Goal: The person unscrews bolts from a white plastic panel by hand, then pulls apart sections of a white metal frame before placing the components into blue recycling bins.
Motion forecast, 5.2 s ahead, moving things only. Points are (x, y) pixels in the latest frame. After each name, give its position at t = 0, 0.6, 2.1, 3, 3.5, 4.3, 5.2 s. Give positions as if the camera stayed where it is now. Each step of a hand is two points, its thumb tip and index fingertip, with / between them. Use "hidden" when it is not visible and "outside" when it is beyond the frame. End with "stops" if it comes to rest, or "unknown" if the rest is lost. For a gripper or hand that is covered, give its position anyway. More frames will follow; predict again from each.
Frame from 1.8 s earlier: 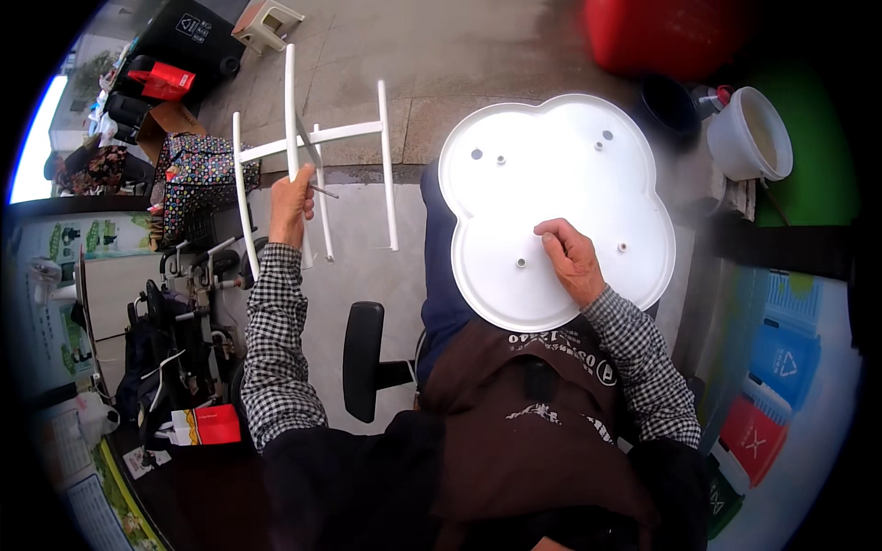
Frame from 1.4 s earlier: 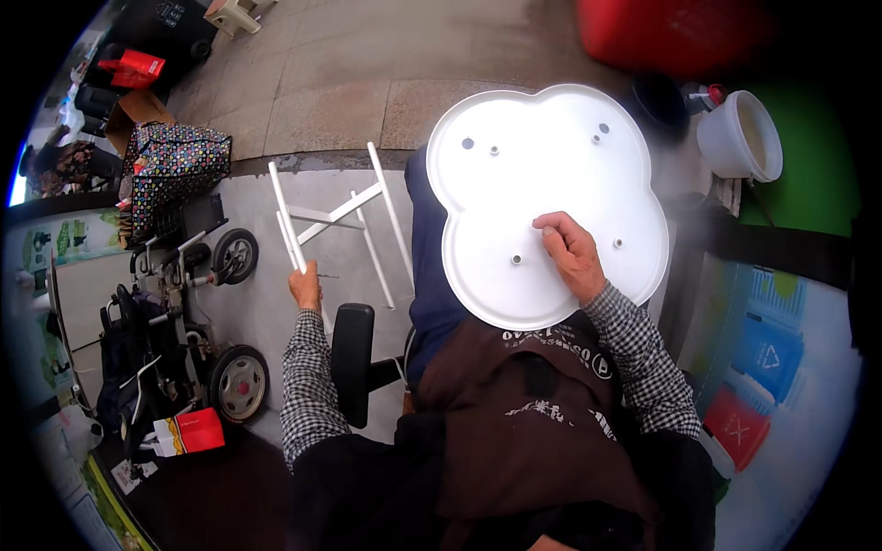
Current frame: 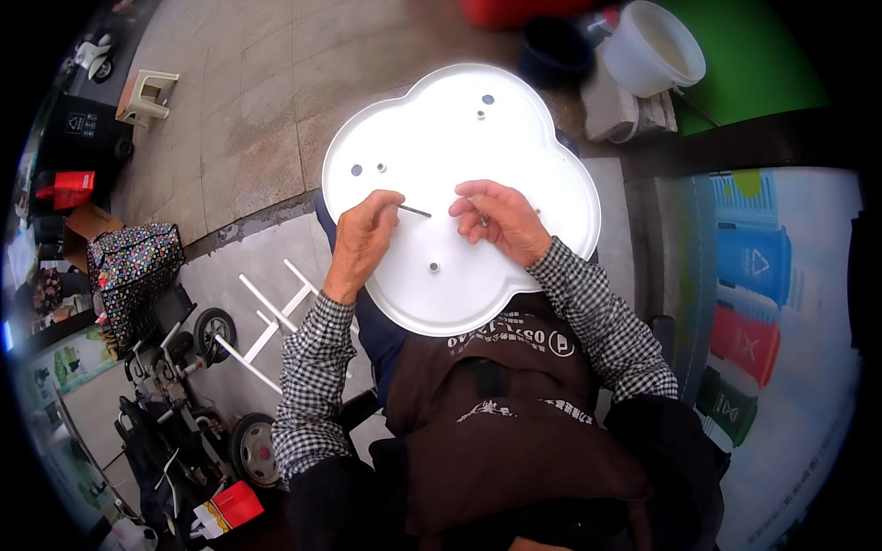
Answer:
metal hex key: (413, 209) (427, 212) (453, 199) (467, 204) stops
left hand: (392, 210)/(399, 201) (410, 218)/(409, 213) (458, 205)/(450, 203) (379, 165)/(370, 164) (379, 164)/(371, 159) (370, 150)/(367, 143) (377, 156)/(382, 141)
right hand: (477, 195)/(459, 193) (472, 203)/(454, 202) (478, 183)/(454, 197) (489, 179)/(465, 200) unknown

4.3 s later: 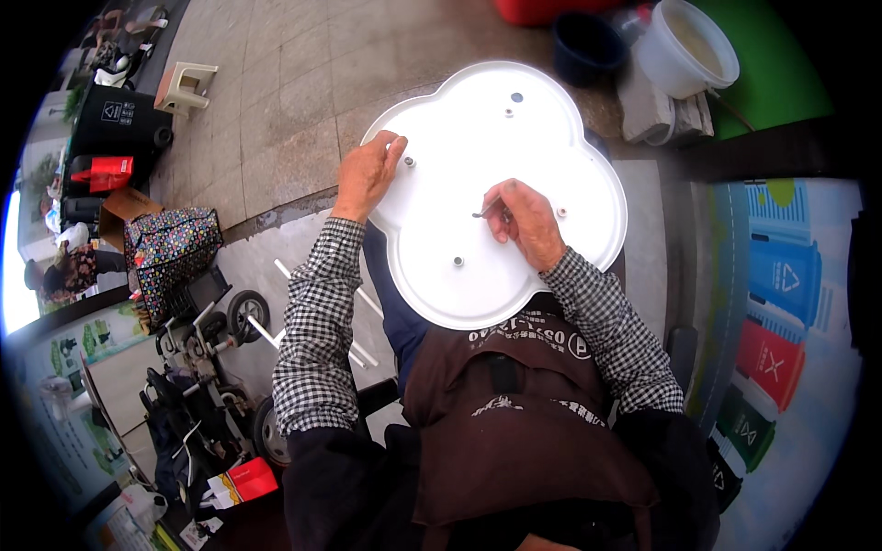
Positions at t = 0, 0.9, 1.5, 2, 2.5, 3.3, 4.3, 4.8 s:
metal hex key: (488, 209) (491, 204) (505, 177) (512, 178) (509, 185) (517, 182) stops
small silver bolt: hidden hidden hidden hidden (467, 170) (405, 150) (416, 148) (413, 159)
left hand: (399, 149)/(397, 142) (406, 155)/(411, 140) (411, 157)/(418, 141) (511, 207)/(505, 197) (472, 172)/(462, 177) (407, 148)/(401, 143) (410, 155)/(417, 144) (407, 164)/(423, 142)
right hand: (507, 184)/(488, 203) (511, 179)/(488, 199) (527, 166)/(498, 165) (531, 170)/(503, 163) (527, 172)/(500, 174) (503, 184)/(491, 194) (500, 192)/(490, 189) (499, 192)/(493, 188)

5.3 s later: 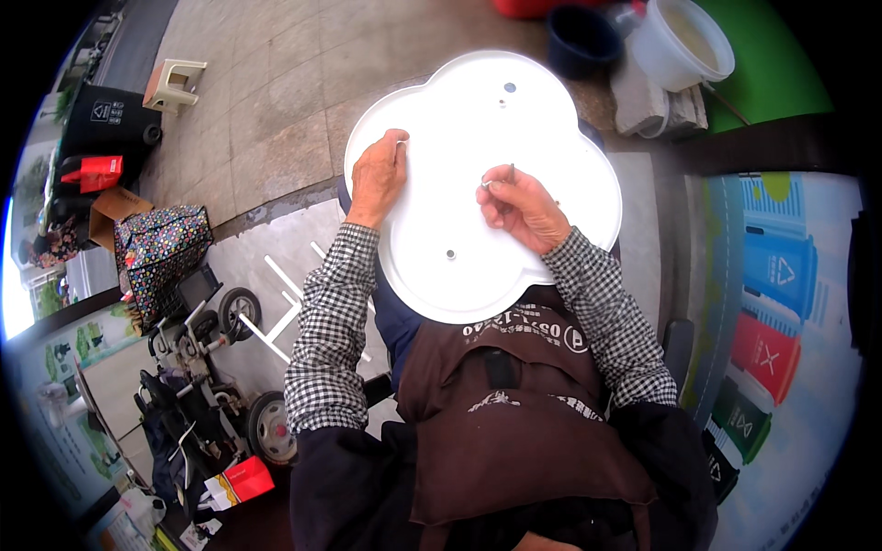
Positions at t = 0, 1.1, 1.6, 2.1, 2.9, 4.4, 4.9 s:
small silver bolt: (487, 185) (477, 191) (447, 254) (449, 252) hidden hidden hidden
left hand: (400, 150)/(405, 137) (474, 198)/(469, 192) (443, 260)/(437, 254) (446, 258)/(440, 251) (448, 253)/(455, 236) (457, 253)/(467, 233) (449, 249)/(463, 229)
right hand: (493, 185)/(488, 182) (489, 191)/(481, 190) (497, 177)/(484, 182) (498, 177)/(486, 183) (501, 173)/(485, 183) (509, 170)/(489, 178) (510, 169)/(489, 178)

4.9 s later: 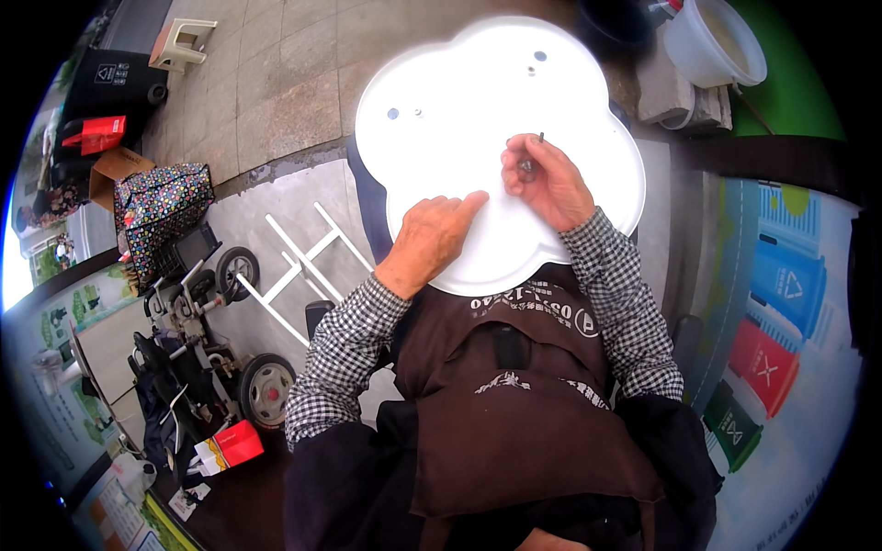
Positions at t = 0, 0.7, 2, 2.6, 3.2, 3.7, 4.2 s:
small silver bolt: hidden hidden (522, 165) (520, 164) (523, 167) (514, 135) (574, 179)
left hand: (463, 217)/(480, 198) (465, 226)/(482, 203) (467, 226)/(485, 201) (469, 219)/(487, 197) (512, 178)/(518, 159) (514, 143)/(512, 131) (566, 182)/(572, 171)
right hand: (534, 139)/(511, 147) (533, 139)/(510, 147) (541, 131)/(503, 134) (539, 131)/(501, 134) (532, 140)/(502, 133) (465, 208)/(461, 194) (483, 259)/(480, 250)

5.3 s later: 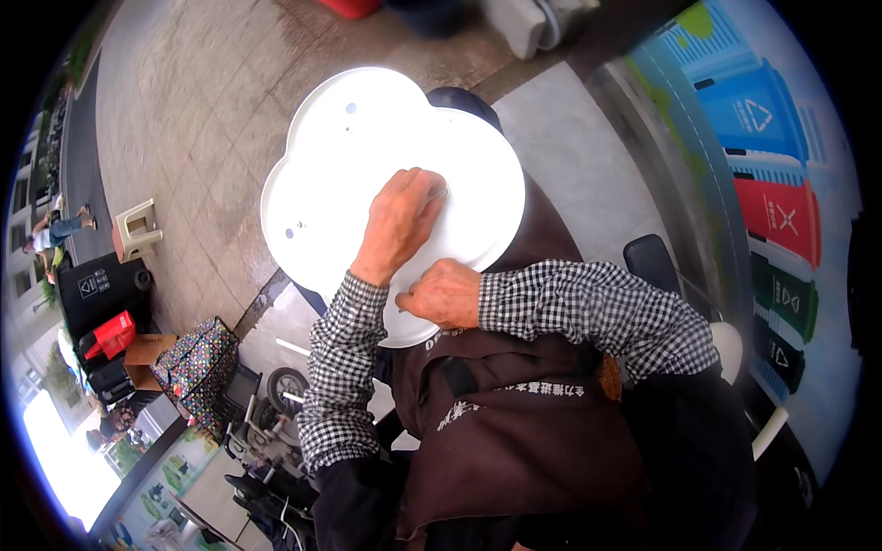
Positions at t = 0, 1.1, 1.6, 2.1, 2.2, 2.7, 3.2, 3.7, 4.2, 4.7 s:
metal hex key: hidden hidden hidden hidden hidden hidden hidden hidden (400, 217) (416, 194)
left hand: (435, 201)/(437, 189) (440, 200)/(452, 178) (445, 199)/(454, 177) (437, 198)/(451, 168) (431, 198)/(444, 170) (439, 190)/(450, 171) (439, 193)/(453, 172) (447, 189)/(460, 170) (379, 160)/(373, 145) (411, 239)/(409, 223)
right hand: (425, 306)/(410, 299) (414, 307)/(401, 298) (415, 308)/(402, 298) (416, 307)/(402, 297) (415, 307)/(402, 297) (414, 305)/(395, 296) (411, 304)/(400, 296) (410, 304)/(406, 296) (398, 231)/(386, 249) (415, 196)/(384, 210)

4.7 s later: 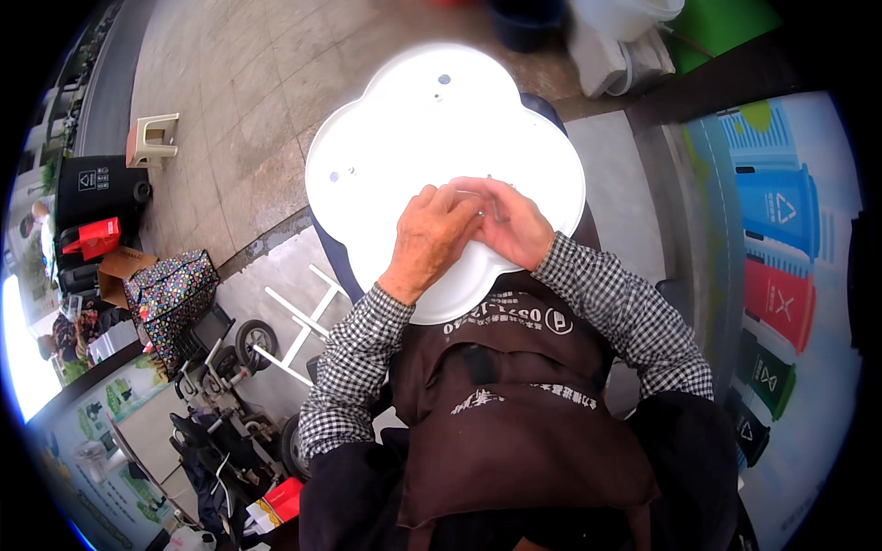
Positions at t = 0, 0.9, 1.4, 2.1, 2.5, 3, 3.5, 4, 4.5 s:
metal hex key: (489, 180) (475, 197) (480, 193) (458, 204) (459, 203) (467, 205) stops
small silver bolt: (481, 215) (462, 203) (465, 193) (435, 97) (438, 96) hidden hidden hidden hidden
left hand: (470, 220)/(477, 204) (458, 210)/(464, 200) (457, 193)/(462, 190) (432, 98)/(428, 94) (435, 99)/(432, 94) (450, 86)/(436, 82) (455, 94)/(455, 85) stops
right hand: (489, 181)/(453, 184) (468, 200)/(462, 230) (472, 197)/(464, 222) (451, 213)/(446, 233) (453, 213)/(449, 234) (461, 208)/(456, 230) stops

